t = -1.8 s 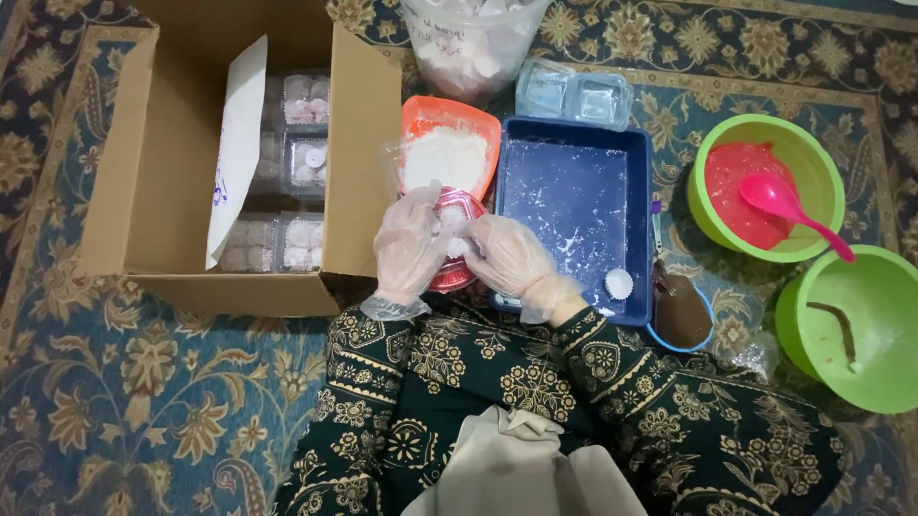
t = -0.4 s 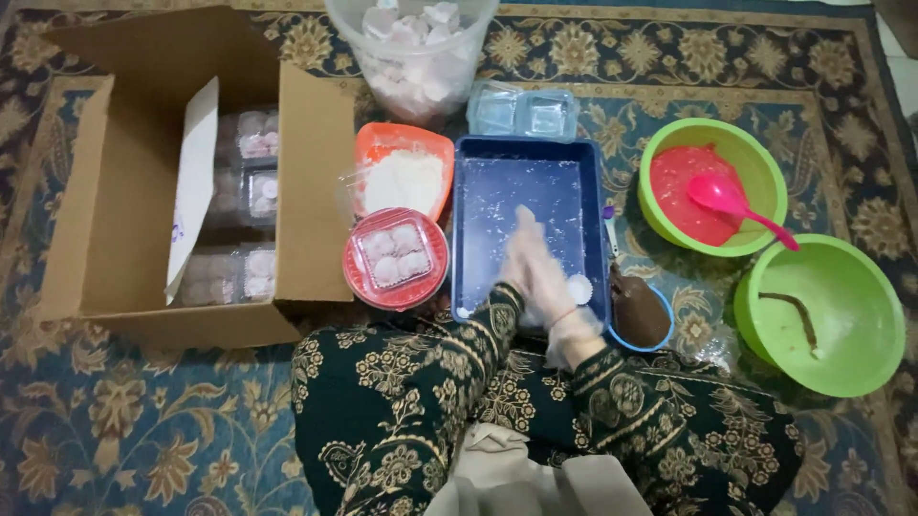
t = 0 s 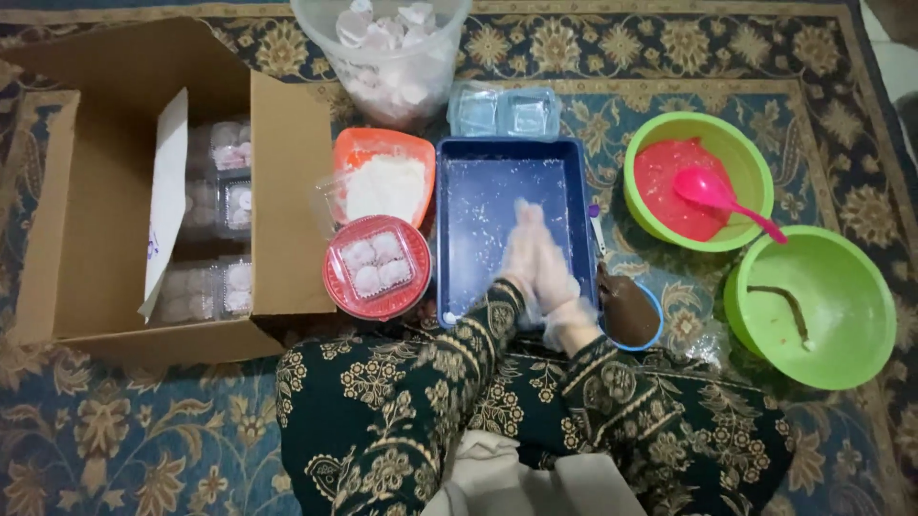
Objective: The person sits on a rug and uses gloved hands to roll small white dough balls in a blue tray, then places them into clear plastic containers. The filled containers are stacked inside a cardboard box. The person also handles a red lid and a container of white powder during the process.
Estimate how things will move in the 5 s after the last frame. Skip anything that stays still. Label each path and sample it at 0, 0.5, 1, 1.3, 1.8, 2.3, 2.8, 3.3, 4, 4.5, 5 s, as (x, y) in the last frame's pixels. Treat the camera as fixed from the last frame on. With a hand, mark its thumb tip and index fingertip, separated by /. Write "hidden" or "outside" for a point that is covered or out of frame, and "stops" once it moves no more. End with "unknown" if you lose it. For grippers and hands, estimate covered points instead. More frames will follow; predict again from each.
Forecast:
clear plastic clamshell of dough balls: (376, 265) (376, 265) (376, 265) (376, 265) (378, 258) (377, 260) (381, 258) (396, 265) stops
small purple stapler: (597, 228) (597, 228) (597, 228) (597, 228) (597, 228) (597, 228) (597, 228) (597, 228) (597, 228) (597, 216) (612, 191)
left hand: (518, 216)/(548, 198) (546, 198)/(544, 196) (563, 221)/(565, 200) (480, 212)/(486, 211) (316, 205)/(320, 210) (303, 220)/(339, 216) (375, 293)/(369, 291) (418, 293)/(426, 309) (416, 295)/(426, 303) (419, 288)/(429, 296) (421, 275)/(437, 289)
right hand: (527, 203)/(522, 202) (514, 251)/(528, 226) (543, 222)/(537, 217) (522, 214)/(511, 206) (416, 266)/(424, 266) (411, 248)/(416, 257) (417, 256)/(424, 260) (427, 260)/(434, 265) (496, 220)/(493, 220) (590, 230)/(606, 228) (600, 211)/(617, 203)

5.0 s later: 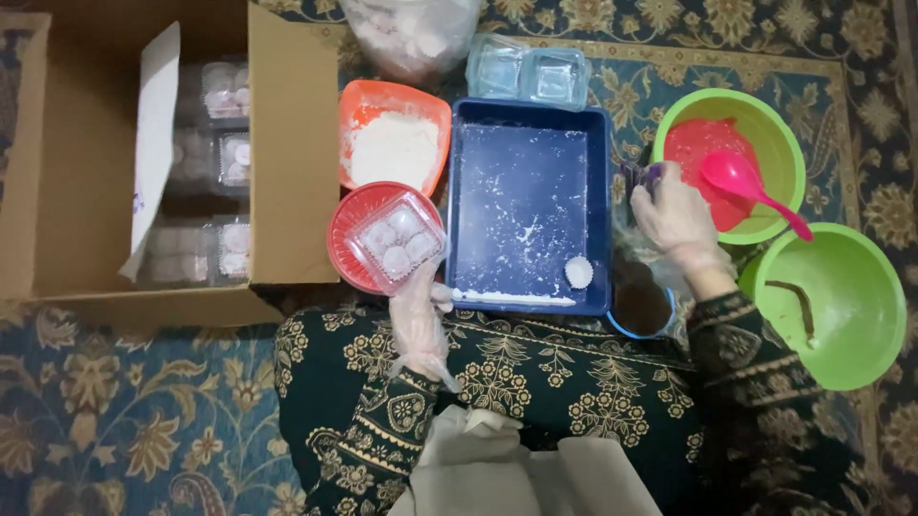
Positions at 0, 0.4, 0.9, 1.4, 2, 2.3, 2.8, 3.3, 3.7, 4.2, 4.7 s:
small purple stapler: (643, 176) (509, 235) (491, 236) (478, 247) (460, 252) (460, 250) (459, 253) (454, 250) (465, 245) (463, 218) (452, 263)
left hand: (430, 253)/(446, 269) (429, 261)/(444, 277) (433, 266)/(443, 282) (438, 267)/(446, 283) (433, 266)/(450, 292) (438, 264)/(450, 296) (437, 263)/(452, 297) (440, 269)/(441, 279) (423, 275)/(436, 279) (371, 268)/(379, 267) (416, 271)/(423, 281)
right hand: (626, 197)/(644, 189) (510, 234)/(506, 221) (480, 249)/(471, 247) (470, 249)/(470, 246) (456, 243)/(450, 243) (453, 240)/(450, 249) (449, 244)/(451, 251) (443, 245)/(450, 257) (457, 225)/(455, 247) (430, 243)/(442, 225) (451, 253)/(448, 257)

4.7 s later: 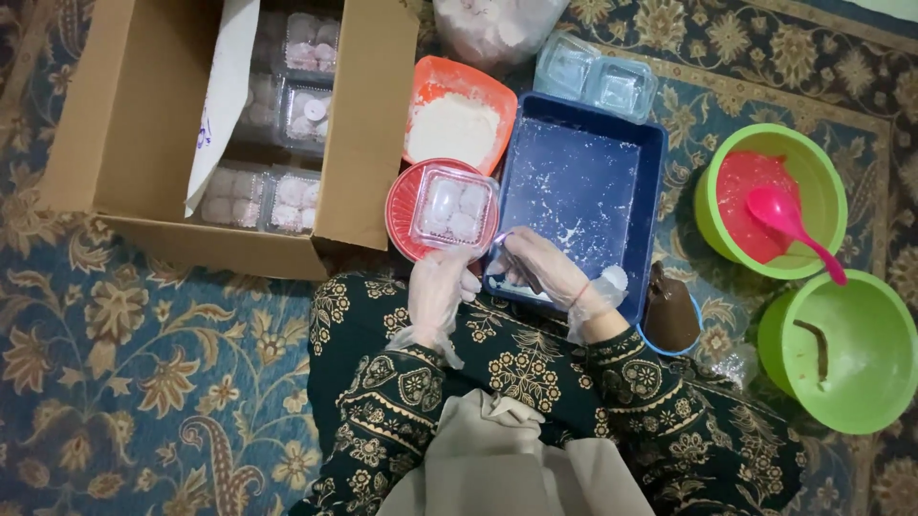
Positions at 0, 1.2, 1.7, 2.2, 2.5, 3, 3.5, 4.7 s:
clear plastic clamshell of dough balls: (455, 208) (457, 215) (458, 219) (447, 212) (444, 215) (400, 166) (288, 88) (305, 105)
small purple stapler: (505, 247) (495, 256) (496, 260) (505, 173) (503, 189) (494, 168) (540, 202) (562, 211)
left hand: (473, 247)/(475, 258) (477, 258)/(486, 268) (479, 263)/(486, 271) (430, 245)/(433, 263) (410, 230)/(416, 243) (395, 150)/(374, 126) (279, 74)/(265, 55) (289, 101)/(269, 76)
right hand: (505, 236)/(497, 240) (487, 241)/(489, 256) (491, 244)/(491, 252) (477, 179)/(495, 195) (473, 202)/(490, 213) (449, 173)/(454, 178) (512, 194)/(499, 200) (539, 201)/(527, 206)

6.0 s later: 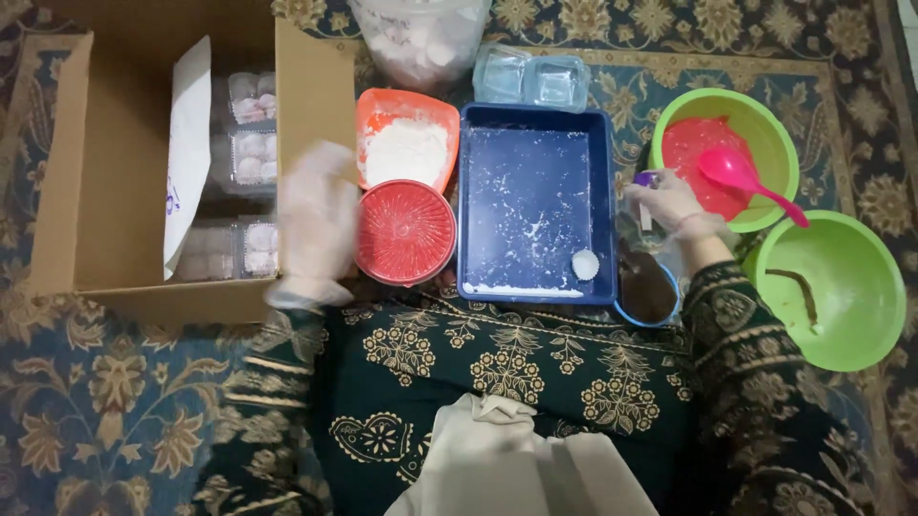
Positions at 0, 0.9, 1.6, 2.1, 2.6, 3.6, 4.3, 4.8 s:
left hand: (341, 187)/(346, 156) (524, 266)/(521, 263) (509, 242)/(516, 233) (419, 183)/(456, 193) (470, 183)/(449, 188) (512, 222)/(524, 252) (501, 215)/(504, 201) (516, 260)/(521, 237)
right hand: (617, 195)/(636, 178) (595, 234)/(592, 228) (519, 65)/(530, 72) outside outside unknown

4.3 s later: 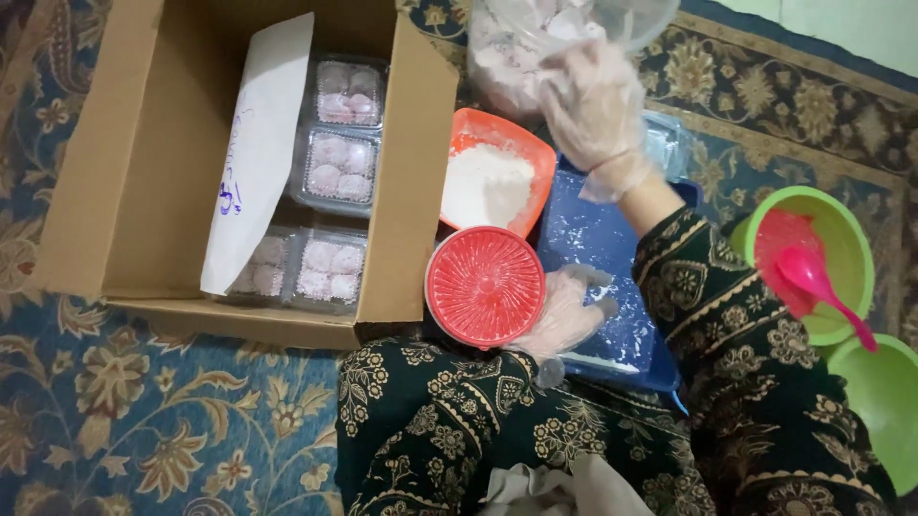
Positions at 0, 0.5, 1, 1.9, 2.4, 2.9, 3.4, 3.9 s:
left hand: (615, 304)/(609, 282) (635, 368)/(632, 333) (456, 261)/(454, 232) (462, 263)/(457, 252) (461, 262)/(456, 250) (463, 267)/(461, 251) (464, 275)/(460, 266) (453, 268)/(449, 260)
right hand: (549, 76)/(551, 69) (548, 192)/(548, 180) (501, 265)/(514, 228) (517, 260)/(520, 234) (517, 258)/(521, 233) (520, 256)/(525, 235) (534, 275)/(536, 254) (534, 275)/(538, 254)

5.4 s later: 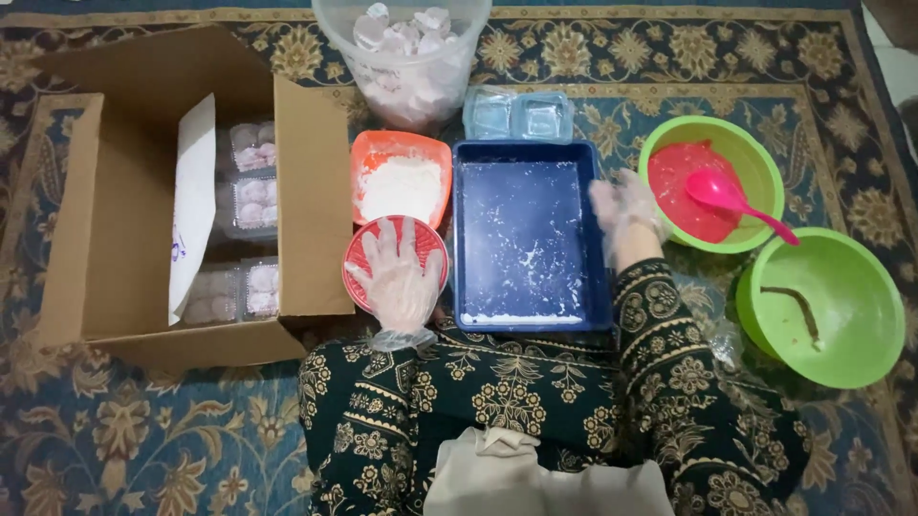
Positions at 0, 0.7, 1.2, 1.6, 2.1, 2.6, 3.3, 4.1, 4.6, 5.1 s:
round container with red lid: (396, 265) (396, 265) (396, 265) (396, 265) (396, 265) (396, 265) (398, 274) (400, 272) (396, 247) (400, 214)
large clear bucket of paper cups: (404, 57) (406, 51) (417, 47) (552, 15) (661, 58) (655, 72) stops
orange bowl of white powder: (400, 181) (400, 181) (400, 181) (400, 181) (400, 181) (400, 181) (400, 181) (402, 183) (400, 155) (486, 83)
left hand: (436, 255)/(409, 223) (435, 256)/(405, 222) (435, 256)/(405, 221) (434, 255)/(407, 221) (436, 256)/(409, 223) (432, 257)/(407, 226) (375, 301)/(346, 280) (378, 304)/(371, 305) (383, 283)/(375, 287) (389, 249)/(383, 256)
right hand: (639, 184)/(636, 196) (450, 35)/(460, 53) (475, 50)/(462, 52) outside (699, 81)/(711, 78) (695, 83)/(693, 81) (438, 260)/(441, 245) (434, 231)/(434, 227) (430, 196)/(433, 198) (507, 136)/(507, 140)

